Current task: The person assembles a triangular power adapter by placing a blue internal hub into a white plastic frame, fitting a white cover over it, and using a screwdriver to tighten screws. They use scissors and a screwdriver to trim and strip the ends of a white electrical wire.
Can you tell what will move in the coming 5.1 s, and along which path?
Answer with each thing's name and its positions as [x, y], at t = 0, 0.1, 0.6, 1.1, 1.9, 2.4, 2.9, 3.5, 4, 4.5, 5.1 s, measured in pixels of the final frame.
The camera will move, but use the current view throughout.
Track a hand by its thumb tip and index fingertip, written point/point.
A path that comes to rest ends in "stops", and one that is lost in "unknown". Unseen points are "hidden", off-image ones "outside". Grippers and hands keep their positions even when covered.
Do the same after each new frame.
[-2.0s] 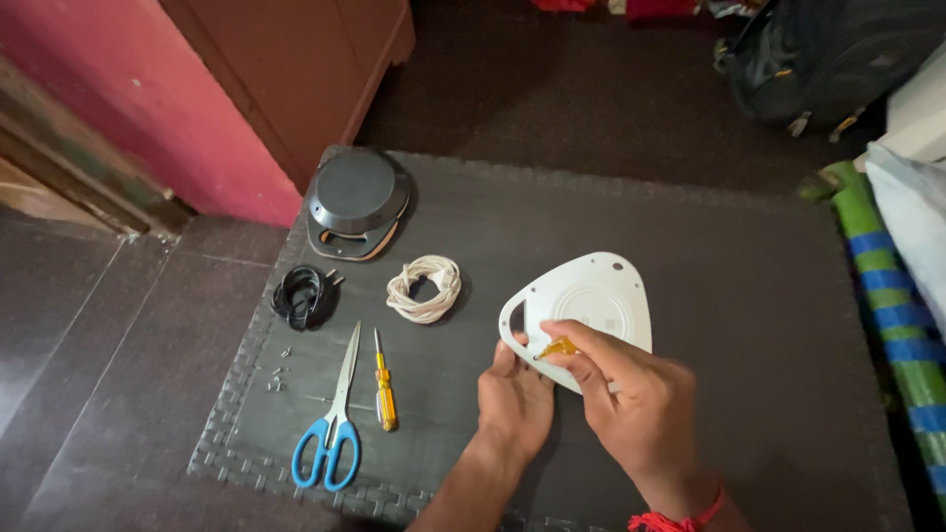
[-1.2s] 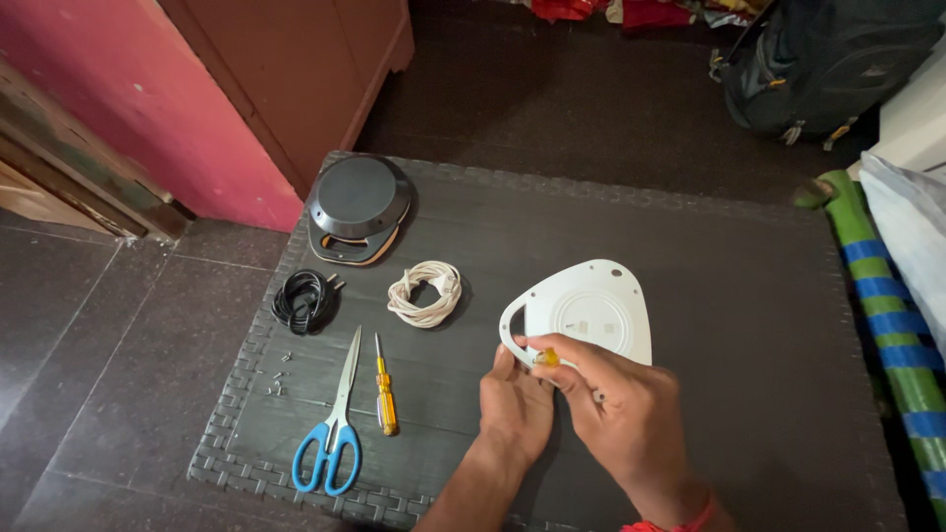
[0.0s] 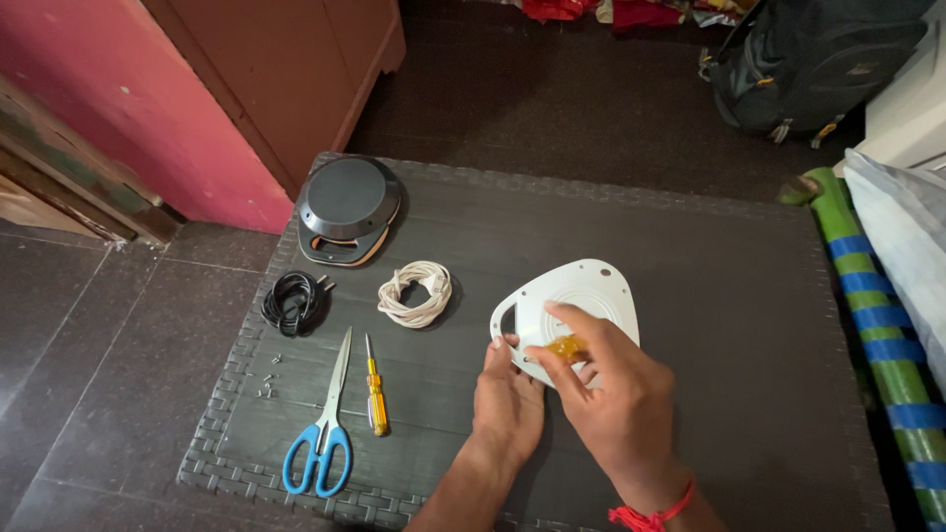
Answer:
white triangular power adapter: [572, 318] [574, 316] [572, 319] [571, 324] [574, 324] [590, 336] [590, 329] [587, 326] [585, 324] [591, 351] [612, 395]
long yellow screwdriver: [560, 349] [550, 351] [549, 347] [554, 352] [550, 360] [556, 357] [547, 360] [551, 356] [556, 354] [632, 343] [578, 302]
left hand: [496, 340]/[514, 340] [496, 342]/[516, 341] [488, 347]/[515, 337] [488, 343]/[512, 342] [494, 346]/[517, 343] [500, 346]/[522, 350] [505, 346]/[525, 342] [508, 347]/[527, 336] [507, 348]/[524, 338] [503, 336]/[531, 360] [535, 387]/[502, 392]
right hand: [532, 352]/[555, 311] [531, 350]/[534, 312] [544, 350]/[544, 329] [567, 352]/[553, 326] [562, 356]/[540, 330] [574, 352]/[547, 329] [564, 359]/[530, 329] [542, 361]/[531, 332] [534, 354]/[553, 337] [655, 307]/[673, 330] [579, 318]/[585, 321]

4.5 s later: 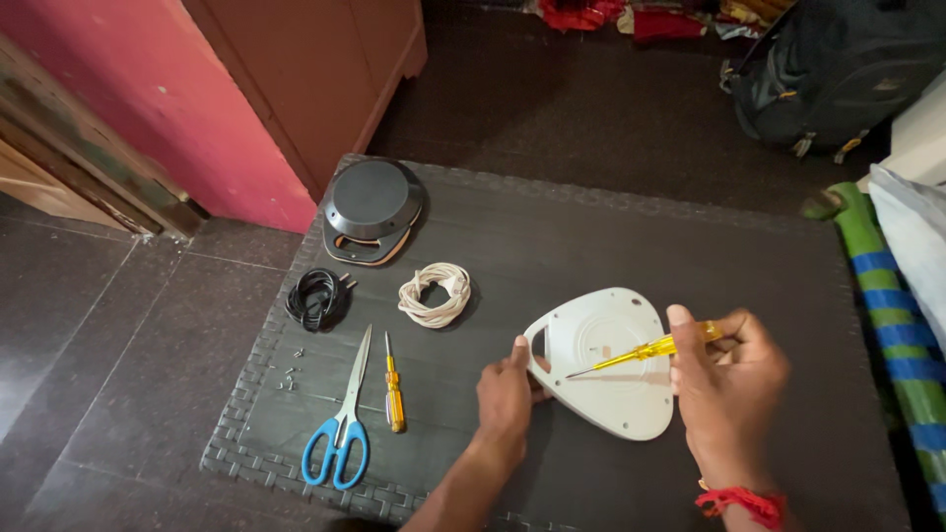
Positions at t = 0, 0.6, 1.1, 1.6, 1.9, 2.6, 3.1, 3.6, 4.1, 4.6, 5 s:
white triangular power adapter: [606, 359] [625, 406] stops
long yellow screwdriver: [650, 350] [597, 308] [294, 299] [196, 328] [222, 326] [246, 316] [263, 308] [474, 332] [544, 346] [521, 327] [532, 348]
small metal screw: hidden hidden hidden hidden hidden [329, 398] hidden hidden hidden hidden [565, 389]
left hand: [519, 340]/[546, 365] [551, 391]/[518, 395] [318, 309]/[341, 324] [213, 323]/[233, 328] [240, 317]/[257, 321] [262, 310]/[280, 313] [277, 303]/[293, 314] [518, 353]/[489, 361] [585, 366]/[551, 360] [547, 355]/[535, 366] [551, 378]/[543, 385]
right hand: [675, 315]/[692, 340] [598, 324]/[604, 327] [363, 375]/[373, 364] [308, 409]/[317, 400] [323, 398]/[332, 404] [328, 408]/[335, 389] [342, 379]/[344, 380] [529, 355]/[528, 358] [605, 371]/[597, 370] [599, 390]/[593, 381] [572, 391]/[569, 382]

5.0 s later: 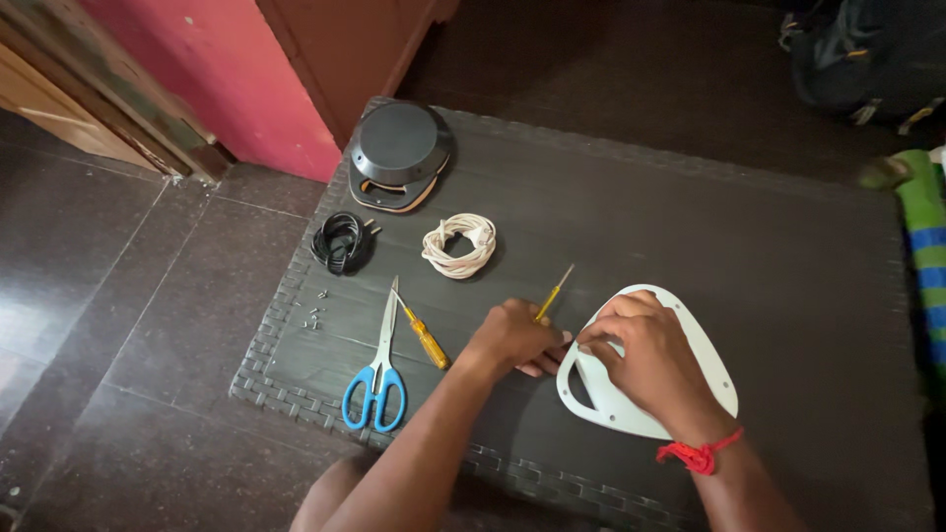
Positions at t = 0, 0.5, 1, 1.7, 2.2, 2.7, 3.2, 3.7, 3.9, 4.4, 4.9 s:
white triangular power adapter: [643, 369] [642, 367] [656, 357] [640, 371] [635, 374] [633, 373] [642, 365] [644, 363] [648, 358] [651, 353] [657, 354]
long yellow screwdriver: [547, 303] [550, 308] [560, 305] [643, 279] [624, 292] [609, 303] stops
left hand: [565, 333]/[556, 341] [569, 344]/[557, 342] [559, 272]/[583, 297] [593, 367]/[579, 349] [589, 365]/[576, 344] [581, 371]/[575, 344] [582, 370]/[572, 343] [593, 369]/[575, 348] stops
right hand: [586, 347]/[583, 338] [583, 353]/[578, 334] [556, 328]/[562, 299] [645, 276]/[688, 220] [622, 288]/[644, 241] [626, 294]/[612, 268] [598, 300]/[615, 274] [612, 296]/[615, 267] [589, 298]/[621, 278] [598, 300]/[593, 276] [600, 300]/[596, 252]

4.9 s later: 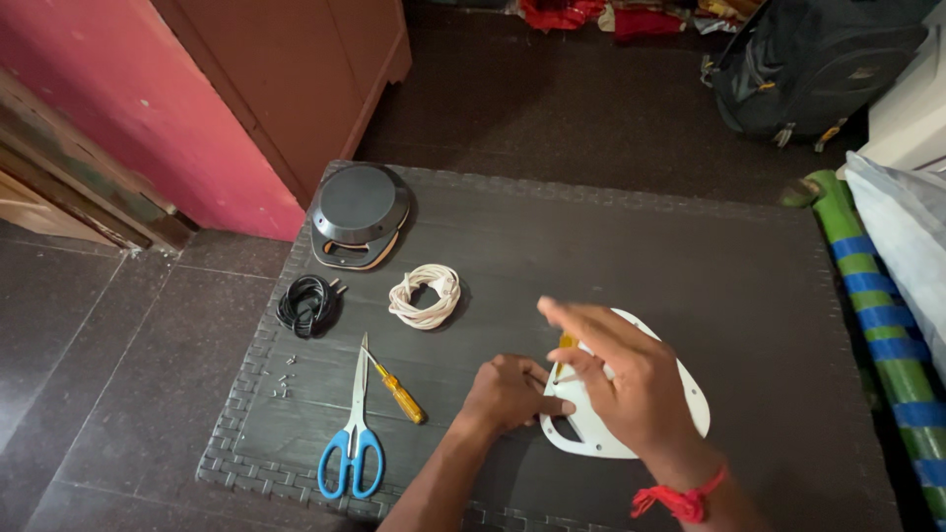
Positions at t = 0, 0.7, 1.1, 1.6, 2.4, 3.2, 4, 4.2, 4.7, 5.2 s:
white triangular power adapter: [621, 390] [612, 380] [617, 374] [621, 372] stops
long yellow screwdriver: [563, 352] [578, 355] [563, 360] [559, 370] [570, 347] [566, 347] [581, 342] [577, 343] [565, 344] [581, 340]
right hand: [557, 346]/[547, 301] [553, 369]/[575, 324] [562, 362]/[546, 339] [563, 357]/[536, 332] [550, 351]/[575, 336] [567, 348]/[549, 336] [553, 343]/[592, 333] [564, 343]/[560, 302] [559, 352]/[554, 335] [557, 343]/[585, 337]

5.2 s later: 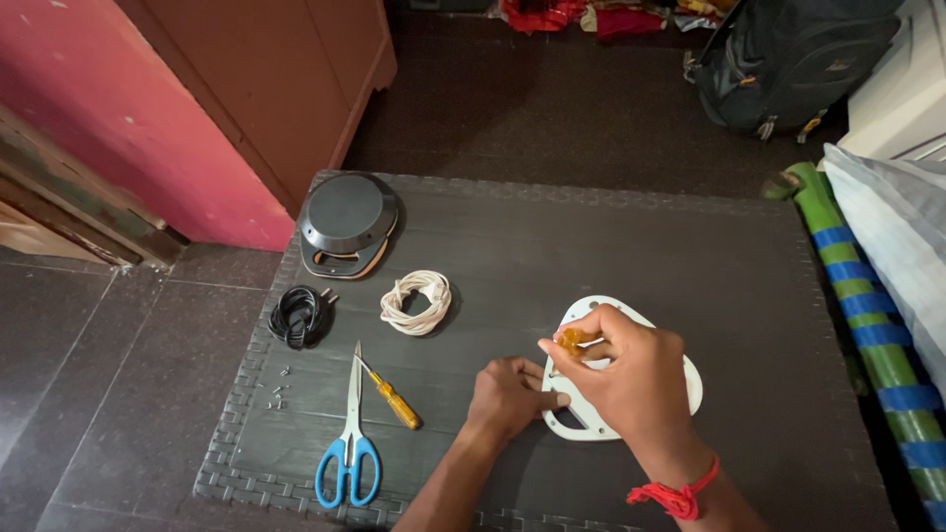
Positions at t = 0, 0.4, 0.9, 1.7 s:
white triangular power adapter: [618, 369] [618, 372] [616, 384] [620, 392]
long yellow screwdriver: [569, 341] [573, 340] [624, 349] [719, 373]
left hand: [565, 398]/[547, 383] [568, 400]/[549, 386] [578, 404]/[558, 411] [571, 373]/[528, 332]
right hand: [545, 345]/[572, 338] [546, 341]/[581, 339] [641, 302]/[635, 313] [794, 319]/[747, 329]

